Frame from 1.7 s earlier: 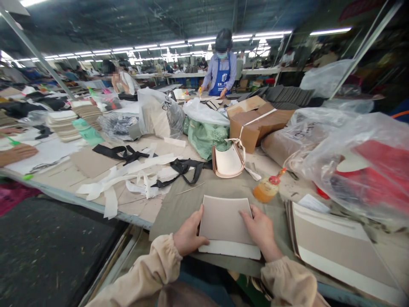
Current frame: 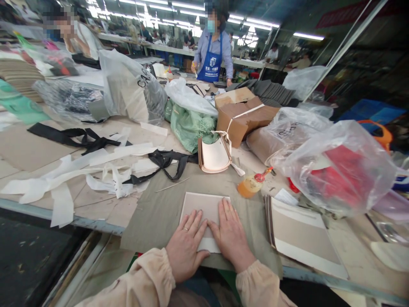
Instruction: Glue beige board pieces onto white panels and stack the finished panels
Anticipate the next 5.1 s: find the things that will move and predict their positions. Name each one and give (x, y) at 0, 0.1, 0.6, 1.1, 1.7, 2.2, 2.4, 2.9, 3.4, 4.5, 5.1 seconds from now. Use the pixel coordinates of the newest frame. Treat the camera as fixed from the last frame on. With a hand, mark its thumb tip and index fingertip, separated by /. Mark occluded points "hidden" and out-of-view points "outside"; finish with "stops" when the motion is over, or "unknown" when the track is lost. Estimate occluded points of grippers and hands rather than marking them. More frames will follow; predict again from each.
white panel faced with beige board: (204, 221) (204, 221) (204, 221) (204, 221) (204, 221) (204, 222) (209, 227) (203, 229) (201, 222) stops
amber glue bottle with red nozzle: (251, 185) (251, 185) (251, 185) (251, 185) (251, 185) (251, 185) (251, 185) (251, 185) (251, 185) (244, 194) (207, 219)
left hand: (208, 255)/(207, 222) (209, 254)/(207, 222) (213, 219)/(211, 195) (192, 224)/(190, 203) (191, 222)/(190, 203) (195, 215)/(191, 203) (192, 218)/(191, 213) (185, 215)/(187, 215) (198, 242)/(204, 226) (206, 251)/(212, 233) (207, 252)/(211, 229)
right hand: (210, 221)/(221, 202) (212, 222)/(222, 203) (213, 219)/(222, 203) (212, 219)/(219, 203) (211, 221)/(219, 202) (214, 220)/(226, 201) (230, 217)/(231, 207) (226, 217)/(221, 215) (221, 213)/(227, 206) (235, 204)/(253, 186) (209, 228)/(211, 212)

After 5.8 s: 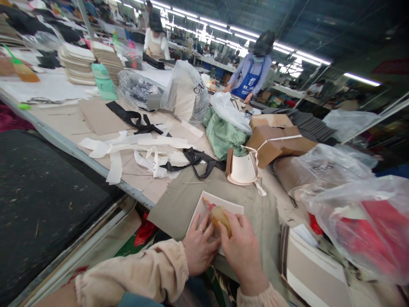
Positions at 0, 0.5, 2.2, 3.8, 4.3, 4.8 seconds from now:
amber glue bottle with red nozzle: (220, 217) (251, 232) hidden (275, 213) stops
left hand: (218, 251)/(226, 234) (220, 252)/(228, 236) (221, 255)/(224, 228) (182, 137)/(176, 136) (183, 138)/(181, 137) (173, 129)/(175, 131)
right hand: (223, 224)/(222, 213) (253, 238)/(256, 228) unknown

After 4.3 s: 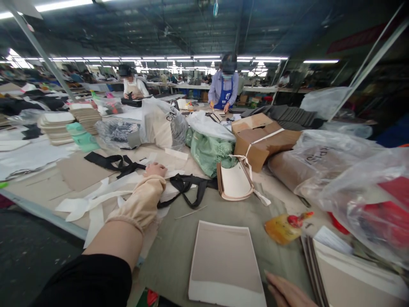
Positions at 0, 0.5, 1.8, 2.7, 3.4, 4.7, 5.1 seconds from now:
white panel faced with beige board: (224, 262) (224, 262) (224, 262) (224, 262) (223, 261) outside outside
short white fabric strip: (156, 163) (148, 174) (226, 237) (223, 232) (224, 234) (259, 267) (256, 264)
left hand: (167, 167)/(165, 167) (140, 171)/(146, 170) (206, 230)/(200, 237) (205, 226)/(197, 216) (204, 231)/(204, 224) (235, 259)/(233, 253) (232, 258)/(231, 252)

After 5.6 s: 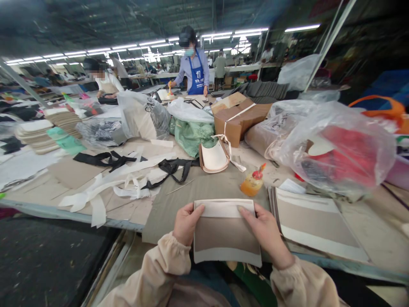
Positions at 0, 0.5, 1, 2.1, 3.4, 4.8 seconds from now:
right hand: (241, 208)/(238, 204) (245, 206)/(240, 208) (246, 204)/(243, 210) (246, 205)/(244, 212) (245, 210)/(243, 208) (248, 209)/(243, 209)

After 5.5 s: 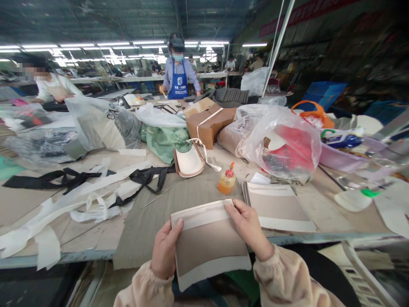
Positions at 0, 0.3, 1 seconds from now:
white panel faced with beige board: (208, 241) (210, 243) (244, 237)
short white fabric strip: (203, 217) (203, 220) (237, 209)
left hand: (183, 221)/(186, 214) (182, 219)/(186, 218) (216, 214)/(215, 207)
right hand: (228, 205)/(228, 212) (228, 206)/(234, 217) (261, 201)/(262, 204)

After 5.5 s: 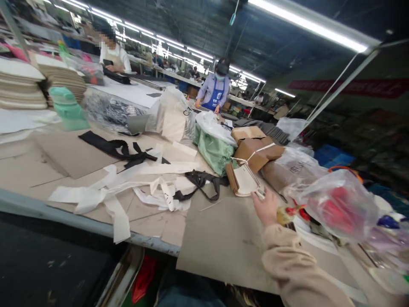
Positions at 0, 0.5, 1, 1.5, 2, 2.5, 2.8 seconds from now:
plain white panel: (247, 180) (249, 181) (268, 189) (270, 252) (297, 267) stops
beige board piece: hidden hidden (158, 200) (249, 217) (281, 231) (238, 230) (244, 237)
right hand: (254, 193)/(266, 187) (257, 186)/(261, 181) (282, 193)/(276, 189) (277, 261)/(272, 244) (316, 253)/(307, 259) (270, 233)/(258, 232) (264, 238)/(255, 233)

